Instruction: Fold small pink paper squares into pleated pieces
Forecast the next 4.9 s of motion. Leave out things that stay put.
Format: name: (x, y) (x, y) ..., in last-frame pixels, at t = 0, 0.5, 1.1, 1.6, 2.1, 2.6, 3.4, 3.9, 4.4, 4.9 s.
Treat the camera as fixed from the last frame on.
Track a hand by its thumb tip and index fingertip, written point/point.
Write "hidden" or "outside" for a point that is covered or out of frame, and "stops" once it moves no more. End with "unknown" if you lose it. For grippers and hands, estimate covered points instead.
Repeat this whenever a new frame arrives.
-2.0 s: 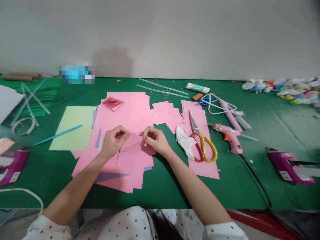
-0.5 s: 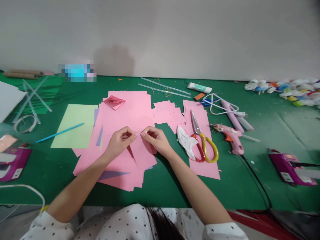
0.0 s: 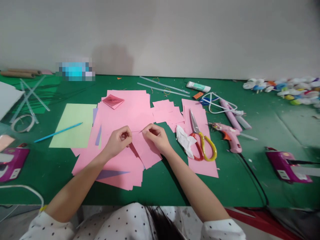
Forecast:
pink paper strip with folds: (143, 144) (145, 132) (142, 135) (138, 138) (137, 132) (137, 136) (136, 136) (136, 141) (137, 148) (136, 150)
left hand: (131, 139)/(129, 140) (136, 143)/(137, 127) (136, 143)/(135, 120) (132, 132)/(134, 126) (133, 130)/(130, 132) (134, 131)/(127, 138) (135, 132)/(130, 134) (133, 132)/(132, 124) (137, 135)/(135, 137) (136, 136)/(136, 138)
right hand: (143, 131)/(145, 134) (150, 123)/(151, 127) (147, 125)/(147, 124) (139, 131)/(139, 131) (139, 137)/(138, 136) (144, 129)/(146, 118) (139, 133)/(140, 127) (142, 131)/(142, 132) (141, 135)/(140, 135) (141, 136)/(142, 138)

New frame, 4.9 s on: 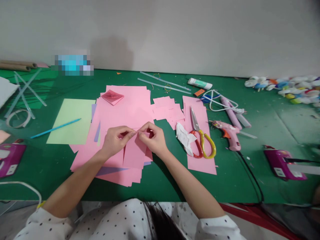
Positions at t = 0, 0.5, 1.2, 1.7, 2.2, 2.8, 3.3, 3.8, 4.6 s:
pink paper strip with folds: (135, 147) (134, 141) (137, 147) (138, 140) (129, 146) (128, 141) (135, 144) (142, 133) (121, 147)
left hand: (135, 133)/(135, 135) (130, 127)/(128, 130) (128, 132)/(128, 134) (132, 128)/(130, 129) (136, 133)/(134, 136) (128, 125)/(125, 129) (127, 126)/(125, 130) (130, 137)/(135, 123) (135, 133)/(136, 129)
right hand: (140, 133)/(142, 135) (144, 125)/(143, 124) (136, 131)/(137, 136) (144, 124)/(144, 127) (137, 134)/(137, 135) (140, 129)/(140, 123) (142, 128)/(144, 132) (154, 119)/(156, 124) (136, 131)/(138, 136)

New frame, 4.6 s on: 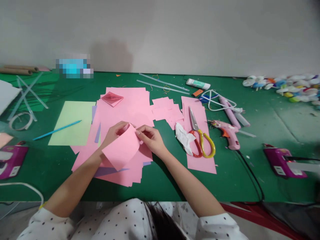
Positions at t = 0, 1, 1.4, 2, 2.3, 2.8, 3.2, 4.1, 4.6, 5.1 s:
pink paper strip with folds: (122, 147) (116, 141) (138, 126) (139, 123) (139, 125) (138, 126) (138, 128) (138, 130) (139, 129) (134, 132)
left hand: (135, 134)/(135, 130) (120, 126)/(123, 124) (124, 126)/(126, 126) (122, 125)/(122, 123) (124, 126)/(125, 124) (123, 128)/(127, 122) (123, 129)/(126, 122) (129, 135)/(127, 122) (125, 134)/(127, 120) (130, 137)/(128, 130)
right hand: (136, 132)/(138, 137) (123, 152)/(119, 136) (147, 128)/(149, 119) (161, 119)/(161, 115) (159, 119)/(159, 115) (158, 122)/(157, 115) (157, 125)/(155, 119) (163, 125)/(161, 119) (164, 123)/(163, 118) (142, 133)/(141, 127)

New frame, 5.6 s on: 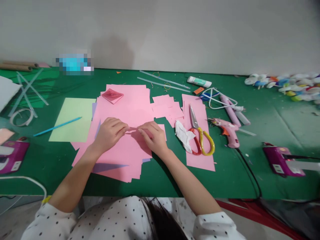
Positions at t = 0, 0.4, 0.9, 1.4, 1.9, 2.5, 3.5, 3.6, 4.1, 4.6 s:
left hand: (128, 129)/(128, 130) (127, 125)/(127, 129) (125, 122)/(125, 125) (125, 122)/(123, 127) (126, 122)/(123, 126) (106, 100)/(103, 100) (120, 95)/(101, 83) (124, 95)/(103, 80) (119, 94)/(105, 76) (119, 90)/(110, 83)
right hand: (139, 130)/(136, 131) (145, 124)/(143, 128) (146, 122)/(145, 125) (146, 121)/(146, 126) (148, 120)/(147, 124) (148, 120)/(144, 122) (146, 122)/(143, 123) stops

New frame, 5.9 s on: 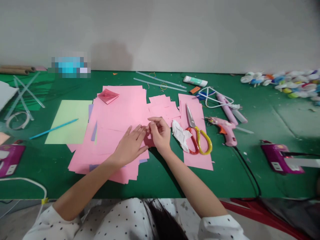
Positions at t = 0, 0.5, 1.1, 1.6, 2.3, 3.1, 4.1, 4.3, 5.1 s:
pink paper strip with folds: (142, 129) (138, 122) (136, 123) (138, 128) (135, 133) (135, 136) (138, 137) stops
left hand: (149, 145)/(149, 130) (129, 129)/(130, 129) (136, 136)/(135, 128) (135, 137)/(137, 128) (136, 131)/(131, 119) (136, 130)/(134, 133) (139, 133)/(129, 141) (140, 135)/(130, 142) (141, 135)/(130, 142)
right hand: (152, 121)/(149, 120) (175, 116)/(171, 117) (142, 127)/(135, 121) (141, 126)/(137, 122) (141, 126)/(136, 127) (137, 131)/(137, 129) (140, 126)/(140, 129) (141, 125)/(141, 129) (143, 124)/(143, 130)

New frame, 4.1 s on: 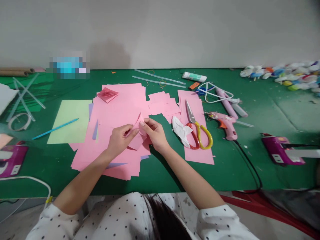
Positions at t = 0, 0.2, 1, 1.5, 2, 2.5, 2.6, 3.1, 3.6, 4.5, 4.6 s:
left hand: (139, 130)/(130, 138) (141, 131)/(130, 139) (141, 132)/(131, 139) (140, 131)/(131, 140) (137, 128)/(137, 130) (138, 129)/(137, 121) stops
right hand: (140, 123)/(140, 126) (141, 121)/(141, 126) (143, 120)/(143, 126) (143, 121)/(144, 127) (143, 120)/(145, 126) (144, 120)/(145, 126) (144, 119)/(144, 126) (144, 120)/(145, 127) (144, 119)/(145, 126) stops

